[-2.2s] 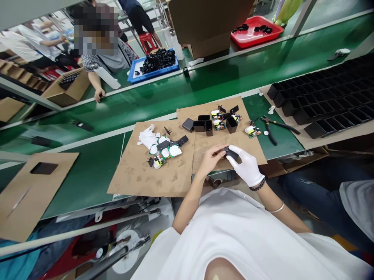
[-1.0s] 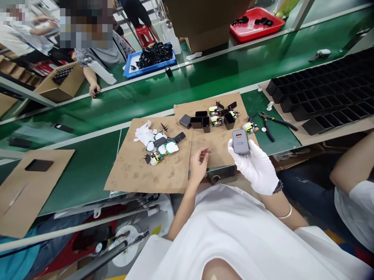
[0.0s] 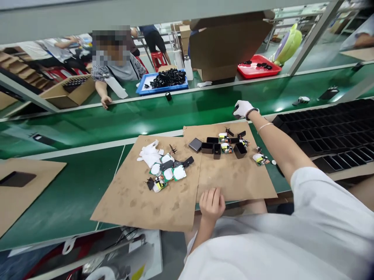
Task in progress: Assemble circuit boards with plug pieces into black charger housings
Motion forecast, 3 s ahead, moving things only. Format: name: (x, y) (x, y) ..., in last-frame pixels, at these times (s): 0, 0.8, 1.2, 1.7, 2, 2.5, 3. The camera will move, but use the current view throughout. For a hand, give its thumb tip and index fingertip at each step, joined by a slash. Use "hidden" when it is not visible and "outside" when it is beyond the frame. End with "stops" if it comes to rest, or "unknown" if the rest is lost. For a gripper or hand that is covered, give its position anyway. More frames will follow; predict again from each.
assembled black charger: (237, 108) (231, 118) stops
black charger housing: (240, 150) (240, 150) (240, 150) (243, 161) (233, 178) (259, 202) (264, 225)
circuit board with plug piece: (243, 143) (243, 143) (248, 141) (284, 169) (276, 185) (317, 214) (292, 238)
left hand: (218, 194)/(221, 189) (218, 193)/(223, 189) (231, 178)/(229, 164) (245, 170)/(245, 156) (237, 188)/(229, 169) (264, 216)/(254, 191) (264, 234)/(263, 205)
right hand: (234, 107)/(236, 109) (245, 148)/(240, 142) (244, 144)/(246, 141) (297, 167)/(286, 157) (290, 183)/(275, 170) (341, 235)/(326, 205) (285, 248)/(334, 270)

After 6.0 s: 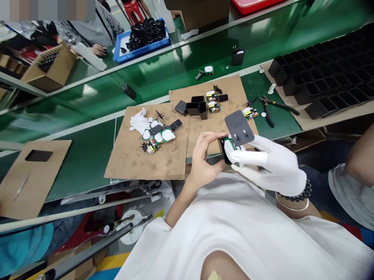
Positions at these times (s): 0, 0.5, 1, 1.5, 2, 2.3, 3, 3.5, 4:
black charger housing: (227, 150) (219, 139) (220, 136) (220, 136) (220, 136) (220, 137) (223, 140) (224, 143) (228, 136)
circuit board with plug piece: (208, 71) (208, 71) (208, 71) (183, 74) (196, 131) stops
left hand: (231, 159)/(225, 137) (222, 146)/(218, 132) (204, 125)/(203, 111) (193, 80)/(187, 74) (202, 141)/(201, 122) (226, 146)/(208, 119) (227, 140)/(222, 133) (230, 143)/(223, 133) (221, 145)/(214, 129)

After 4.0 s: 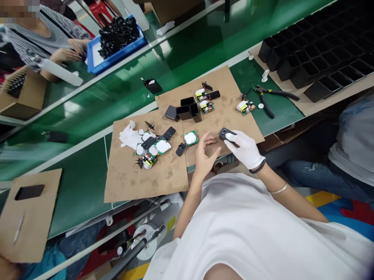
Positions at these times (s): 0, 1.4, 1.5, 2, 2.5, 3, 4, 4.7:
left hand: (221, 148)/(211, 132) (228, 139)/(223, 132) (227, 138)/(222, 131) (225, 137)/(221, 130) (227, 138)/(223, 131) (226, 138)/(225, 131) (223, 139)/(227, 128) (213, 131)/(216, 127)
right hand: (228, 140)/(224, 136) (231, 140)/(229, 127) (229, 141)/(227, 128) (229, 138)/(223, 128) (228, 141)/(221, 126) (232, 143)/(229, 133) (223, 142)/(221, 134) (226, 140)/(224, 134)

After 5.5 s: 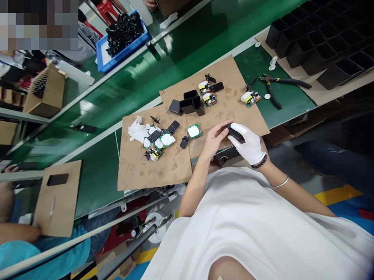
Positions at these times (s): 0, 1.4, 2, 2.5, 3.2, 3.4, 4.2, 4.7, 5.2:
black charger housing: (236, 134) (239, 124) (228, 114) (230, 114) (239, 107) (242, 112) (239, 121) (239, 115) (238, 117)
left hand: (231, 129)/(233, 122) (223, 135)/(226, 133) (214, 145)/(218, 139) (213, 145)/(216, 140) (214, 145)/(216, 140) (214, 145)/(217, 140) (225, 113)/(229, 111) (219, 110)/(222, 112) (239, 123)/(230, 109)
right hand: (230, 135)/(228, 125) (242, 119)/(240, 117) (221, 99)/(216, 96) (220, 98)/(209, 96) (230, 97)/(234, 92) (230, 115)/(231, 110) (231, 122)/(228, 115) (232, 117)/(230, 112) (240, 112)/(239, 109)

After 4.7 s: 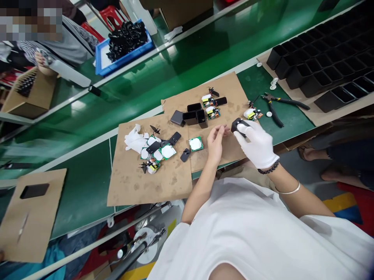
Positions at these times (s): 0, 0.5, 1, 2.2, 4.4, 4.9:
black charger housing: (240, 128) (240, 129) (232, 135) (226, 129) (165, 87) (165, 87)
circuit board with plug piece: hidden hidden hidden outside outside (231, 137)
left hand: (225, 125)/(227, 126) (244, 139)/(235, 125) (245, 144)/(232, 138) (222, 130)/(227, 127) unknown
right hand: (237, 132)/(235, 127) (246, 128)/(244, 125) (239, 139)/(230, 136) (235, 136)/(239, 125) outside (231, 133)/(230, 132)

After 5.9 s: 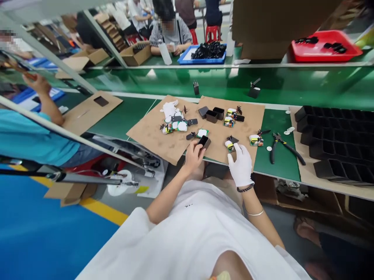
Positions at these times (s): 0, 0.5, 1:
circuit board with plug piece: (230, 145) (228, 143) (243, 141)
right hand: (231, 155)/(234, 144) (225, 145)/(228, 141) (248, 135)/(243, 133)

